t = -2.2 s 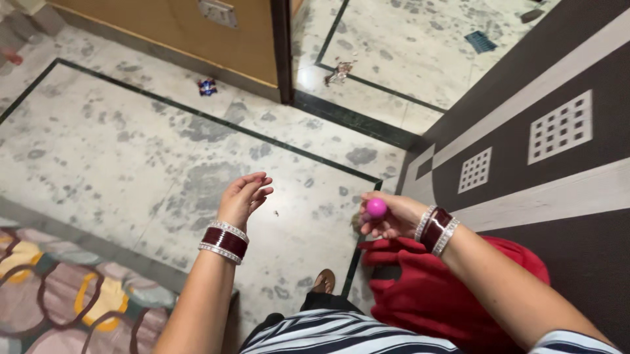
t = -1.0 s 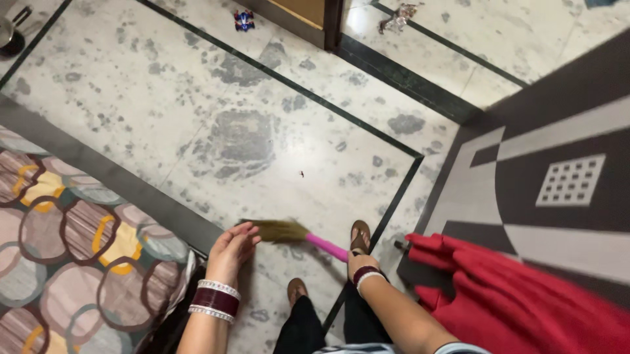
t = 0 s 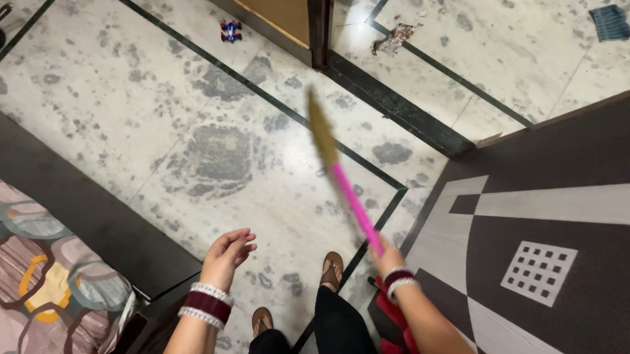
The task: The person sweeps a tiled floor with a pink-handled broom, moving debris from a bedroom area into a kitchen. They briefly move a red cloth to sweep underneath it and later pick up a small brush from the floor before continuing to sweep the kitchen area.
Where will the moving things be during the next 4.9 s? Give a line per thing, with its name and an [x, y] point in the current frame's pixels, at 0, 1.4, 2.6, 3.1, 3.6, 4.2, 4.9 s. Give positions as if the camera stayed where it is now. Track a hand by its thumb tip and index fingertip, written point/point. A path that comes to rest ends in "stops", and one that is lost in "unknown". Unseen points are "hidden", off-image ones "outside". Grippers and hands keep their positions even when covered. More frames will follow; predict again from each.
pink-handled grass broom: [338, 171] [300, 179] [310, 91] [396, 52] [396, 28] [403, 14] outside
left hand: [240, 237]/[247, 232] [253, 177]/[258, 174] [220, 92]/[226, 95] [296, 25]/[301, 29] outside outside outside
right hand: [373, 245]/[376, 233] [350, 229]/[350, 212] [336, 124]/[341, 125] [420, 105]/[427, 97] [417, 76]/[425, 71] [426, 59]/[432, 53] outside/[429, 22]

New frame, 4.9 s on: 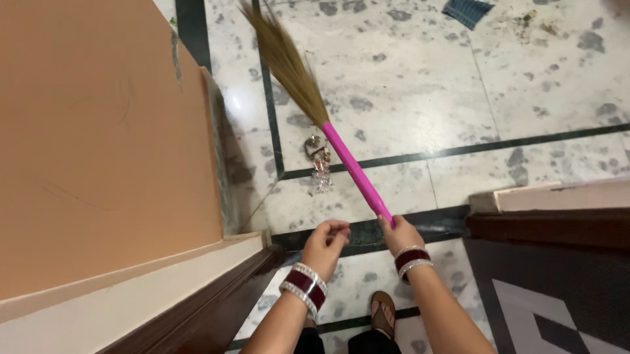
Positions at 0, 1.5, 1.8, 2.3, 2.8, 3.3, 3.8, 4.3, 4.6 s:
pink-handled grass broom: [326, 128] [362, 289] [355, 221] [441, 267] [364, 204] [461, 215] [427, 148] [528, 160] [439, 133]
left hand: [344, 233]/[346, 226] [340, 327]/[341, 325] [330, 299]/[330, 297] [342, 261]/[342, 260] [340, 255]/[340, 253] [352, 224]/[350, 223] [404, 202]/[402, 202] [426, 161]/[423, 163] [432, 144]/[428, 147]
right hand: [380, 214]/[390, 224] outside [350, 310]/[353, 320] [404, 329]/[396, 345] [365, 286]/[369, 296] [435, 262]/[430, 279] [445, 229]/[447, 240] [501, 199]/[487, 214] [448, 191]/[450, 203]

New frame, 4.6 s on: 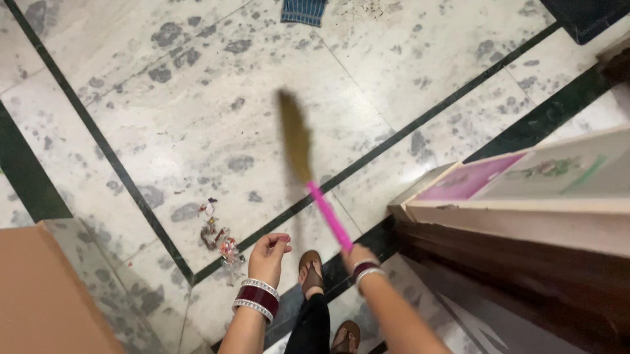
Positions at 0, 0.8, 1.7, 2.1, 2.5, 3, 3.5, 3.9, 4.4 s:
pink-handled grass broom: [311, 186] [398, 175] [425, 103] [513, 135] [455, 111] [323, 116] [224, 146] [182, 105] [160, 92]
left hand: [283, 240]/[285, 238] [291, 189]/[292, 189] [307, 165]/[309, 168] [325, 153]/[325, 156] [323, 149]/[323, 155] [307, 160]/[309, 163] [284, 174]/[286, 175] [266, 175]/[269, 176] [232, 181]/[234, 180]
right hand: [342, 248]/[352, 255] [373, 237]/[365, 256] [397, 184]/[389, 201] [467, 152]/[453, 154] [439, 156]/[433, 168] [352, 179]/[362, 185] [310, 177]/[318, 172] [289, 145]/[302, 145] [279, 151]/[297, 157]

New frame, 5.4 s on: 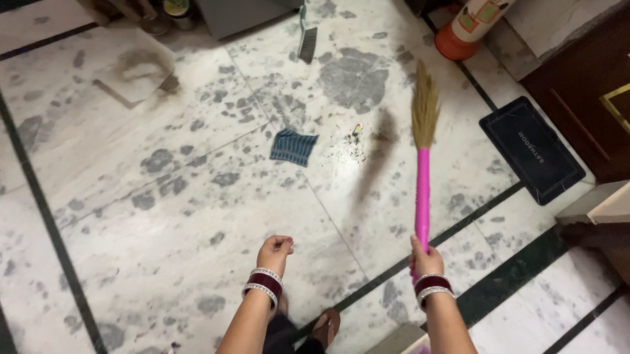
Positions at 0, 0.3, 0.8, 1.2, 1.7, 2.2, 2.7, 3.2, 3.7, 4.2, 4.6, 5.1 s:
pink-handled grass broom: [423, 152] [400, 124] [323, 81] [277, 104] [281, 112] [289, 102] [286, 81] [268, 43] [365, 9] [618, 74] outside outside
blue striped cloth: [292, 147] [292, 147] [292, 147] [292, 147] [293, 155] [257, 147] [227, 107] outside outside [439, 11] outside outside
left hand: [289, 240]/[288, 241] [290, 203]/[290, 202] [271, 165]/[268, 168] [278, 164]/[271, 161] [281, 164]/[272, 165] [254, 149]/[248, 151] [216, 104]/[205, 107] [147, 11]/[133, 3] [211, 4]/[197, 7] outside outside outside
right hand: [413, 237]/[413, 254] [399, 202]/[401, 216] [347, 149]/[358, 155] [339, 132]/[342, 125] [326, 144]/[327, 135] [327, 133]/[335, 134] [329, 127]/[341, 130] [315, 84]/[316, 78] [402, 43]/[390, 42] outside outside outside

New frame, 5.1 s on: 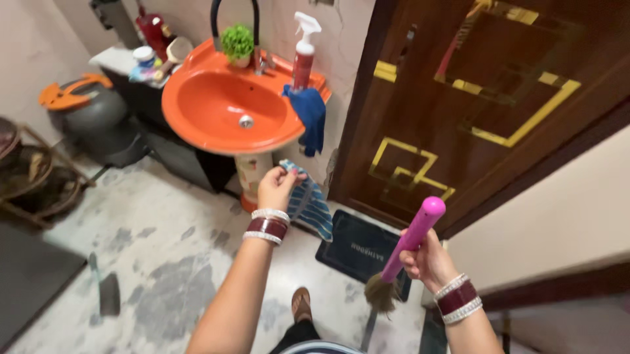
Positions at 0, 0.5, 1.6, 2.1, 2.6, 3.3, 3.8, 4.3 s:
pink-handled grass broom: [394, 265] [366, 187] [335, 235] [249, 299] [231, 247] [222, 197] [205, 212] [215, 213]
blue striped cloth: [309, 202] [291, 138] [291, 132] stops
left hand: [293, 171]/[296, 170] [295, 133]/[278, 123] [279, 270]/[267, 266] [261, 314]/[249, 310] [199, 323]/[189, 317] [158, 291]/[152, 289] [155, 275]/[150, 275] [156, 287]/[151, 286]
right hand: [427, 226]/[403, 238] [401, 159]/[384, 172] [350, 254]/[355, 256] [307, 297]/[303, 292] [271, 280]/[277, 286] [226, 210]/[226, 215] [221, 236]/[222, 243] [228, 228]/[232, 232]

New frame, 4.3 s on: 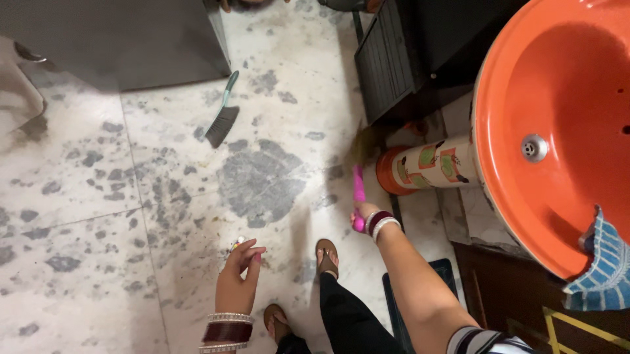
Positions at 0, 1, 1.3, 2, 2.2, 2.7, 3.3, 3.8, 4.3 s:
pink-handled grass broom: [357, 172] [318, 215] [271, 218] [231, 210] [212, 232] [351, 131] [254, 203] [240, 199] [343, 183]
left hand: [257, 256]/[254, 243] [248, 284]/[246, 270] [253, 281]/[249, 269] [247, 274]/[243, 263] [243, 275]/[240, 265] [246, 261]/[245, 252] [239, 265]/[237, 255] [243, 268]/[241, 259] [257, 249]/[256, 241]
right hand: [353, 200]/[352, 208] [323, 280]/[326, 284] [312, 293]/[320, 285] [304, 253]/[305, 237] [303, 270]/[303, 253] [376, 200]/[387, 201] [310, 246]/[314, 240] [327, 243]/[337, 232] [370, 237]/[382, 247]

